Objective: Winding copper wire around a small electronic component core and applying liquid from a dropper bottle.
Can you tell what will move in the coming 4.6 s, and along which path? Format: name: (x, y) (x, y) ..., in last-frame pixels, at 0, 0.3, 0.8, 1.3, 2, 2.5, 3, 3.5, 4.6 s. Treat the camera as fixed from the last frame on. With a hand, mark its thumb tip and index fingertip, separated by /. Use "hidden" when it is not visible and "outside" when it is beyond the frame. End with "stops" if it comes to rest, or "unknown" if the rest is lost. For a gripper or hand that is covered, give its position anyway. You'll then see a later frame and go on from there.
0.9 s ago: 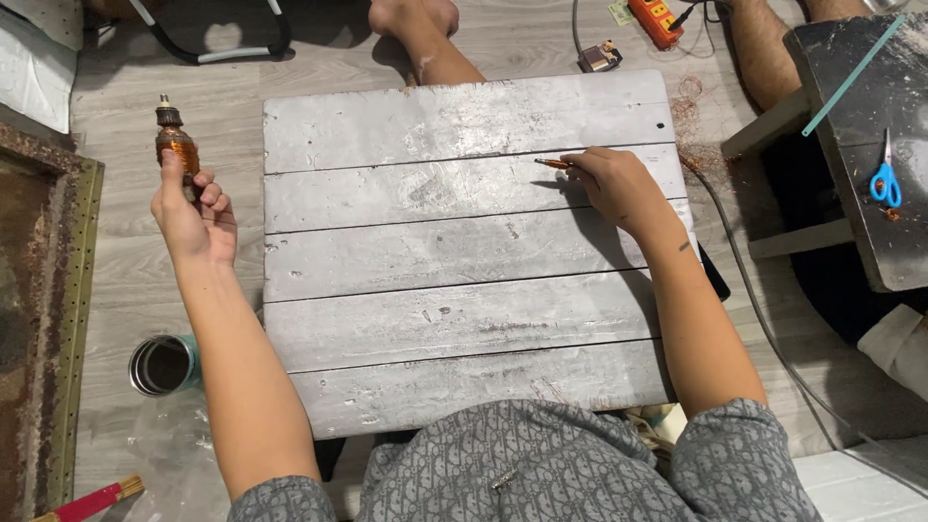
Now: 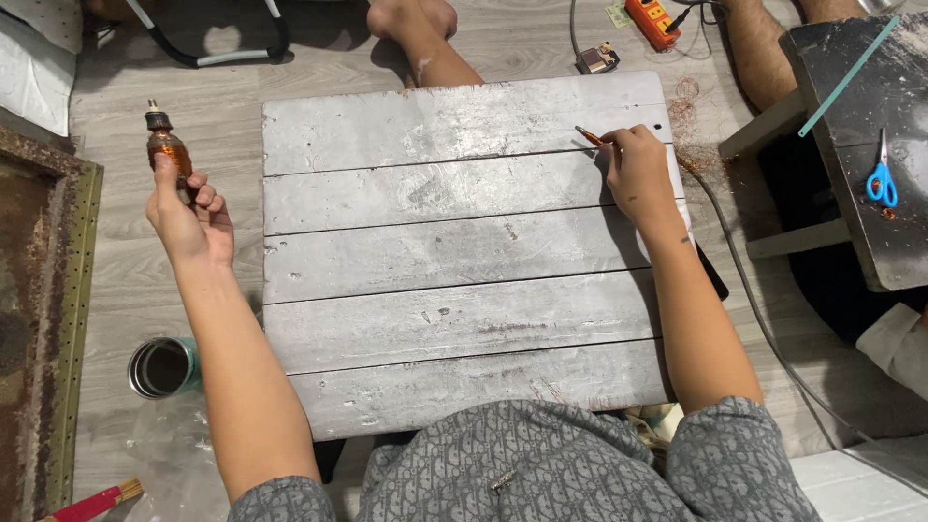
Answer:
amber dropper bottle wound with copper wire: (167, 152) (174, 147) (264, 132) (379, 163) (435, 229) (461, 260) (449, 215) (470, 259) (447, 213)
orange and silver pen: (610, 151) (627, 168) (633, 171) (633, 171) (633, 171) (633, 171) (620, 189) (573, 198) (547, 203)
left hand: (157, 160)/(176, 155) (166, 155)/(182, 160) (269, 128)/(273, 156) (384, 173)/(383, 193) (436, 228)/(423, 219) (442, 262)/(444, 242) (436, 222)/(427, 207) (460, 262)/(453, 247) (462, 223)/(450, 202)
right hand: (607, 145)/(604, 142) (609, 156)/(616, 159) (561, 152)/(556, 119) (420, 205)/(423, 223) (456, 213)/(456, 216) (472, 242)/(470, 250) (469, 254)/(470, 257) (476, 218)/(484, 226) (476, 241)/(470, 235)

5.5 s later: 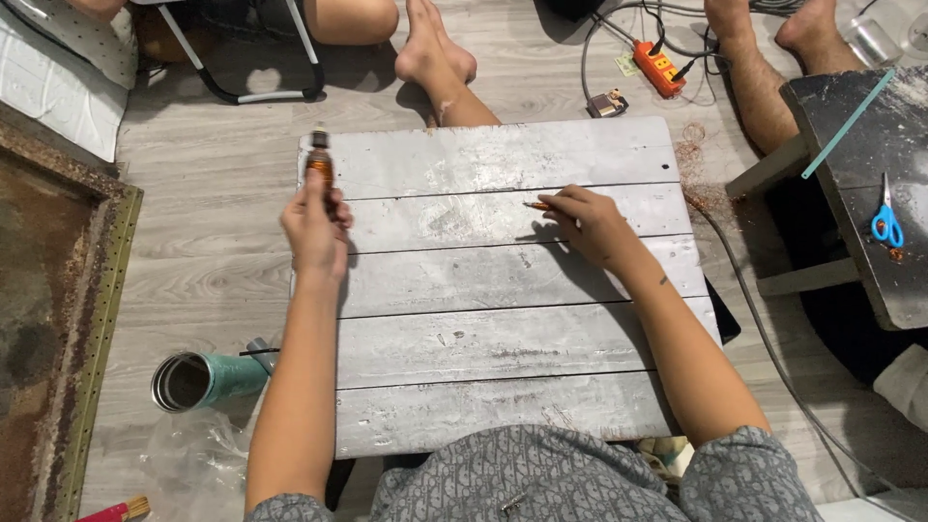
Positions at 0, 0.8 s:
amber dropper bottle wound with copper wire: (319, 170) (257, 171)
orange and silver pen: (563, 210) (598, 197)
left hand: (311, 166)/(324, 185) (245, 168)/(266, 188)
right hand: (543, 209)/(537, 197) (581, 187)/(590, 184)

